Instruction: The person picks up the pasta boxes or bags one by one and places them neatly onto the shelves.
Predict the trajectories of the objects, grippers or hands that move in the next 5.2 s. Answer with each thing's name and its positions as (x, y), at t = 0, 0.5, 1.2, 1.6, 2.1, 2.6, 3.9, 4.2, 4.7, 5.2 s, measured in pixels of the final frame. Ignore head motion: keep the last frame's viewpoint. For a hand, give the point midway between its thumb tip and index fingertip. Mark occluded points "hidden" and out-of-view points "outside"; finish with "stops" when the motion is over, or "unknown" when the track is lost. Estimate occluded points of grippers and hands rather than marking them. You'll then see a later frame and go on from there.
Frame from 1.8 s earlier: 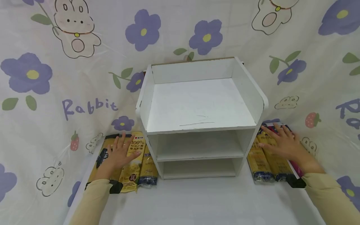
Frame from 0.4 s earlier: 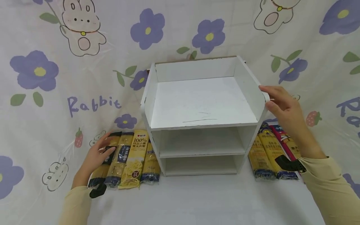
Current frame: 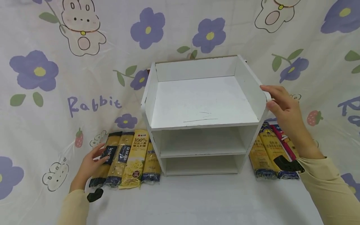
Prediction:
La Sicilia spaghetti bag with dark navy ends: (107, 159) (107, 159) (107, 158) (107, 158) (107, 159) (106, 158) (106, 149) (108, 142) (112, 128) (116, 113)
left hand: (116, 146) (115, 153) (115, 158) (116, 156) (115, 156) (115, 157) (114, 149) (116, 145) (120, 137) (123, 126)

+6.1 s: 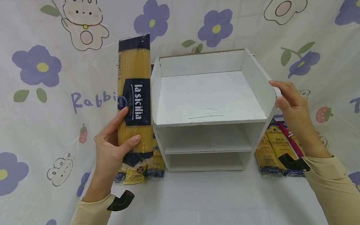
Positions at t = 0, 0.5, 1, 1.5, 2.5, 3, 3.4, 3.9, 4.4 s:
La Sicilia spaghetti bag with dark navy ends: (135, 102) (158, 110) (162, 115) (167, 119) stops
left hand: (140, 122) (161, 129) (166, 132) (171, 134) (173, 136) (174, 137) (173, 136) (169, 133) (171, 139)

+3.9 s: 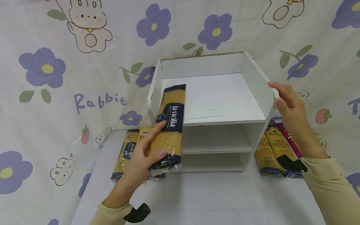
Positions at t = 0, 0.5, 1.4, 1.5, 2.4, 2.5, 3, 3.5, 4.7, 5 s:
La Sicilia spaghetti bag with dark navy ends: (170, 122) (169, 121) (169, 120) (170, 119) (170, 111) (169, 111) (169, 108) (170, 109) (171, 106) (171, 101)
left hand: (170, 133) (172, 138) (171, 136) (171, 136) (172, 130) (172, 129) (171, 126) (165, 130) (187, 143) (187, 136)

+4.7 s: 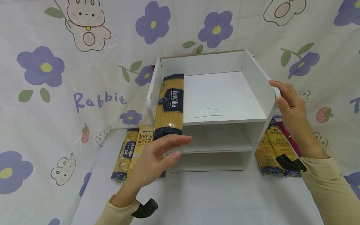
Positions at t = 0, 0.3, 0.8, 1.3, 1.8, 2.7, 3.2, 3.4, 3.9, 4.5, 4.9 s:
left hand: (187, 143) (187, 135) (186, 134) (174, 142) (140, 133) (129, 141) (130, 150) (131, 152) (133, 154) stops

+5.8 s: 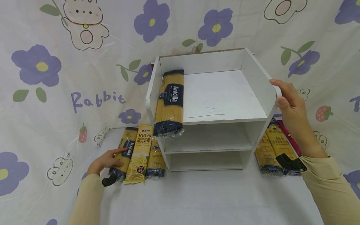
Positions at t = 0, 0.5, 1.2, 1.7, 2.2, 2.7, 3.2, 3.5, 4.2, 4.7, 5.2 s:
La Sicilia spaghetti bag with blue ends: (124, 154) (124, 154) (121, 149) (122, 135) (118, 119) (124, 112) (140, 106) (154, 106) (187, 109) (206, 117) (206, 120)
left hand: (133, 152) (133, 152) (128, 149) (130, 141) (128, 132) (134, 130) (149, 125) (161, 125) (193, 128) (210, 135) (210, 135)

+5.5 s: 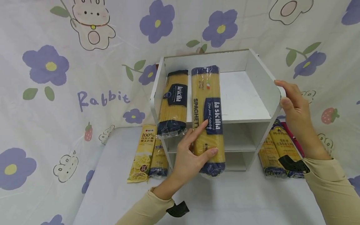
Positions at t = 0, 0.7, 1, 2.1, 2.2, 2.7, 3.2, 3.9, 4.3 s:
La Sicilia spaghetti bag with blue ends: (208, 119) (208, 120) (208, 121) (209, 118) (209, 117) (208, 113) (208, 108) stops

